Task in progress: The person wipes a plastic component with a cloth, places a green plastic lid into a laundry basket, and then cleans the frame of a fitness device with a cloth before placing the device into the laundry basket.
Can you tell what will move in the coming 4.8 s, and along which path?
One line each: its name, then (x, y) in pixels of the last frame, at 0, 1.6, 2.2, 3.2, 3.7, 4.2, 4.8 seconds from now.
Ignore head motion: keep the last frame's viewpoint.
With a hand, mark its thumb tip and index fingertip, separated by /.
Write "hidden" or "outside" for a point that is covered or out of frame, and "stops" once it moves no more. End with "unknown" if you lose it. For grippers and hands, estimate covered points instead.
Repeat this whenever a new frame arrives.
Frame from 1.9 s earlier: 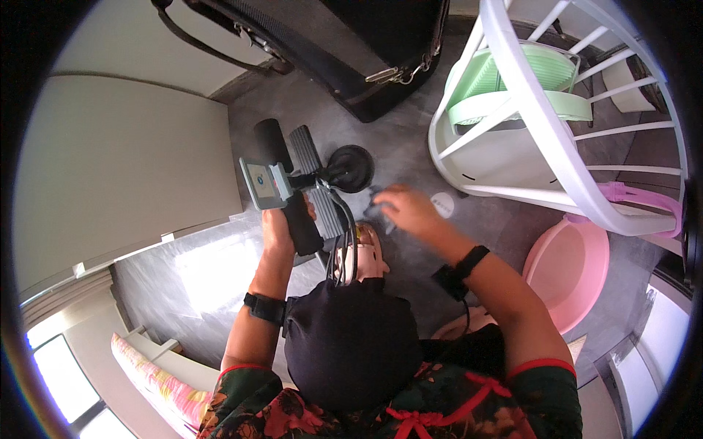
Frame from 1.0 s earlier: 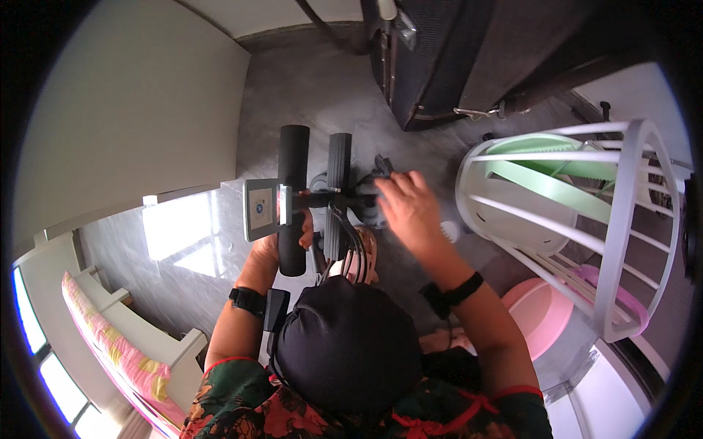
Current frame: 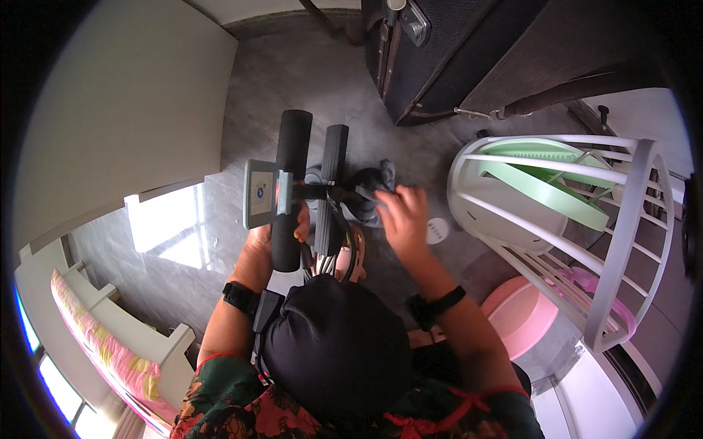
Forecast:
black sit-up exercise device with pull cords: (315, 191) (297, 171) (292, 168) (306, 175) (327, 193) (339, 195) (309, 177)
gray cloth: (373, 189) (361, 180) (344, 193) (379, 164) (353, 206) (387, 183) (369, 162)
left hand: (276, 186)/(302, 188) (255, 169)/(279, 163) (250, 173)/(273, 163) (267, 169)/(296, 173) (298, 191)/(314, 192) (311, 186)/(326, 192) (262, 175)/(291, 184)
right hand: (382, 208)/(382, 194) (366, 190)/(373, 171) (351, 194)/(352, 178) (393, 167)/(396, 148) (358, 198)/(345, 195) (400, 181)/(392, 168) (371, 174)/(369, 154)

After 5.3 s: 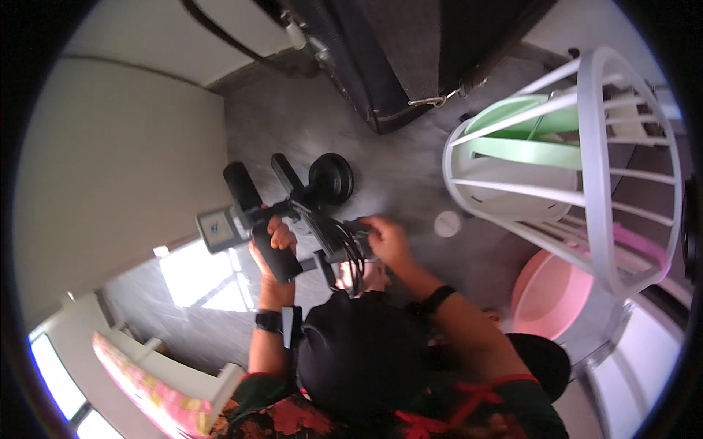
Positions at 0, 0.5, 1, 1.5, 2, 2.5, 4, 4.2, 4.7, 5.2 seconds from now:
black sit-up exercise device with pull cords: (286, 207) (267, 215) (241, 219) (248, 215) (249, 228) (238, 226) (267, 196) (284, 189) (289, 177) (298, 174)
gray cloth: (360, 233) (360, 227) (358, 219) (357, 206) (305, 193) (339, 167) hidden hidden (395, 178) (414, 193)
left hand: (256, 222)/(265, 206) (237, 246)/(239, 228) (198, 239)/(236, 247) (212, 241)/(241, 230) (244, 260)/(258, 243) (245, 263)/(257, 247) (234, 219)/(259, 210) (243, 223)/(262, 195) (239, 200)/(254, 194) (244, 201)/(254, 210)
right hand: (371, 228)/(364, 214) (330, 225)/(330, 214) (331, 234)/(335, 228) (364, 214)/(365, 204) (325, 203)/(325, 183) (366, 162)/(370, 143) (349, 156)/(339, 179) (352, 159)/(341, 180) (408, 153)/(403, 170) (426, 167)/(418, 177)

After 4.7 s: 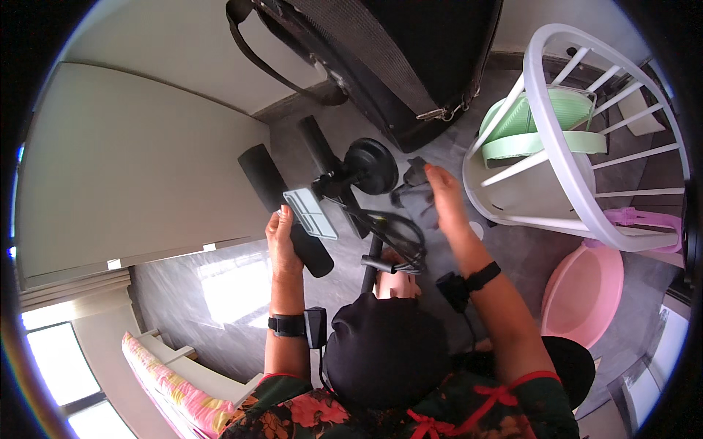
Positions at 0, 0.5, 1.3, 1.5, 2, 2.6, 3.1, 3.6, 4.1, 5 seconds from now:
black sit-up exercise device with pull cords: (323, 189) (330, 186) (319, 188) (313, 185) (314, 186) (308, 175) (282, 174) (281, 174) (316, 190) (352, 192)
gray cloth: (415, 189) (434, 203) (366, 225) (354, 209) (405, 217) (369, 240) (393, 238) (422, 246) (434, 244) (441, 235)
left hand: (279, 206)/(293, 203) (283, 207)/(292, 215) (279, 207)/(293, 214) (275, 209)/(289, 207) (278, 206)/(292, 218) (261, 208)/(278, 201) (233, 211)/(258, 205) (236, 206)/(260, 196) (286, 197)/(293, 194) (324, 182)/(329, 186)
right hand: (424, 165)/(422, 182) (442, 178)/(437, 189) (362, 205)/(355, 205) (346, 225)/(357, 195) (356, 221)/(361, 204) (359, 246)/(355, 226) (394, 263)/(394, 245) (425, 273)/(426, 263) (429, 258)/(425, 255) (431, 237)/(429, 240)

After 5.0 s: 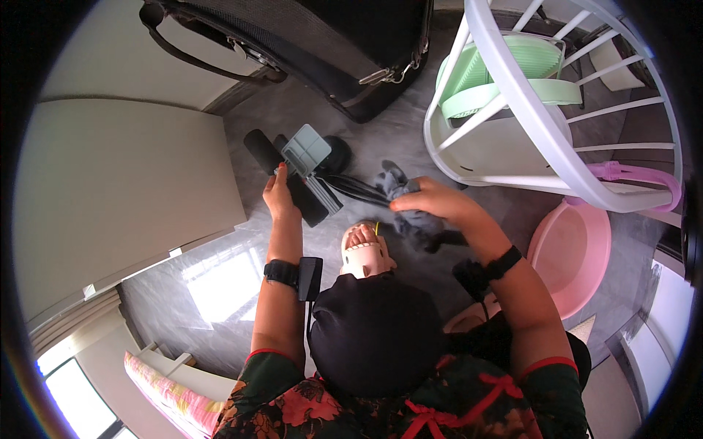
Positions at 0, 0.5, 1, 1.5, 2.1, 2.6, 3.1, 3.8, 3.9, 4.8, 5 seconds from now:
gray cloth: (406, 204) (407, 200) (408, 199) (406, 198) (419, 218) (389, 162) (355, 170) (328, 185) (340, 174) (378, 232) (400, 232)
left hand: (282, 164)/(288, 167) (281, 163)/(289, 166) (279, 166)/(288, 168) (311, 176)/(323, 190) (342, 187)/(351, 189) (355, 197)/(361, 197) (361, 204)/(365, 204) (358, 210)/(362, 217) (350, 197)/(354, 206) (295, 159)/(277, 138) (296, 157)/(277, 136)
right hand: (395, 207)/(395, 210) (395, 199)/(392, 201) (395, 197)/(394, 200) (394, 199)/(391, 199) (415, 225)/(415, 224) (379, 177)/(386, 169) (346, 188)/(353, 170) (332, 198)/(335, 186) (339, 194)/(340, 184) (354, 217)/(366, 212) (388, 231)/(394, 221)

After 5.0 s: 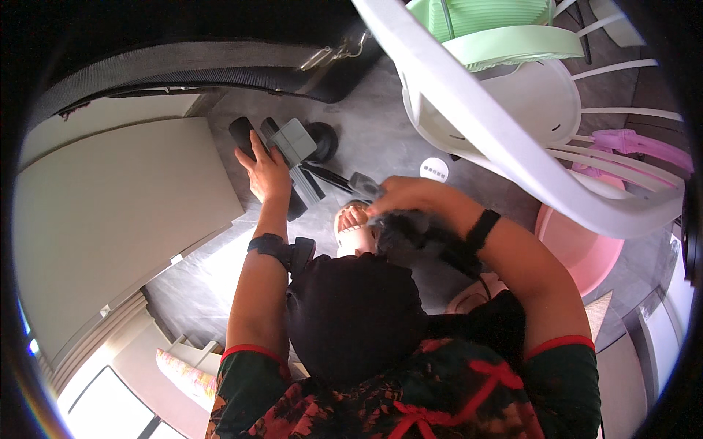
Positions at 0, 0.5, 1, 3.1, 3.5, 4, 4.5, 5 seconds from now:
black sit-up exercise device with pull cords: (294, 160) (295, 164) (301, 167) (295, 160) (297, 171) (293, 168) (293, 188) (275, 209)
gray cloth: (387, 214) (414, 219) (451, 239) (340, 164) (315, 180) (295, 199) (343, 203) (316, 154)
left hand: (274, 148)/(251, 131) (269, 151)/(250, 133) (261, 151)/(248, 131) (327, 204)/(322, 178) (308, 237)/(311, 205) (274, 271)/(279, 238) (196, 257)/(195, 247) (168, 238)/(177, 232)
right hand: (371, 216)/(383, 202) (419, 239)/(424, 234) (459, 262)/(458, 260) (328, 150)/(317, 155) (323, 183)/(308, 177) (304, 173)/(291, 175) (353, 171)/(337, 182) (327, 106)/(293, 110)

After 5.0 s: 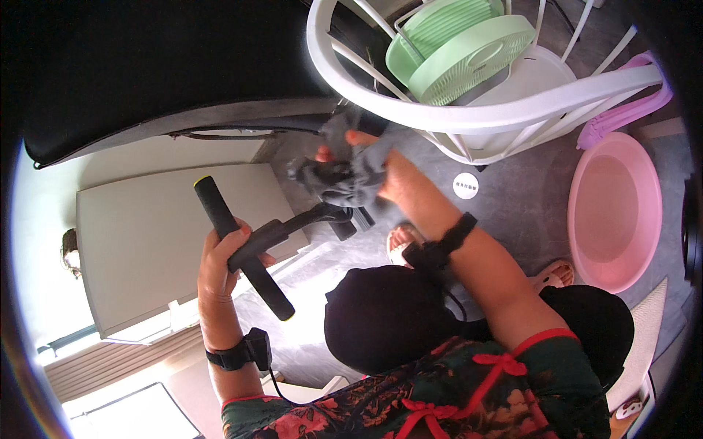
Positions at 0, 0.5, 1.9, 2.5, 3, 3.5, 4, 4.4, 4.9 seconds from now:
black sit-up exercise device with pull cords: (321, 213) (261, 225) (327, 199) (325, 202) (323, 198) (295, 189) (312, 200) (296, 180) (299, 186)
gray cloth: (349, 173) (305, 224) (369, 174) (402, 176) (370, 211) (346, 207) (381, 176) (387, 197) (364, 191)
left hand: (240, 229)/(247, 229) (228, 219)/(242, 221) (183, 234)/(191, 237) (184, 224)/(197, 227) (205, 206)/(225, 204) (224, 206)/(249, 200) (196, 214)/(216, 212) (211, 173)/(243, 170) (228, 183)/(267, 171)
right hand: (350, 136)/(329, 144) (279, 243)/(273, 221) (355, 159)/(357, 157) (403, 147)/(403, 150) (373, 193)/(371, 192) (353, 186)/(352, 184) (384, 143)/(369, 140) (387, 174)/(378, 180) (363, 172)/(361, 171)

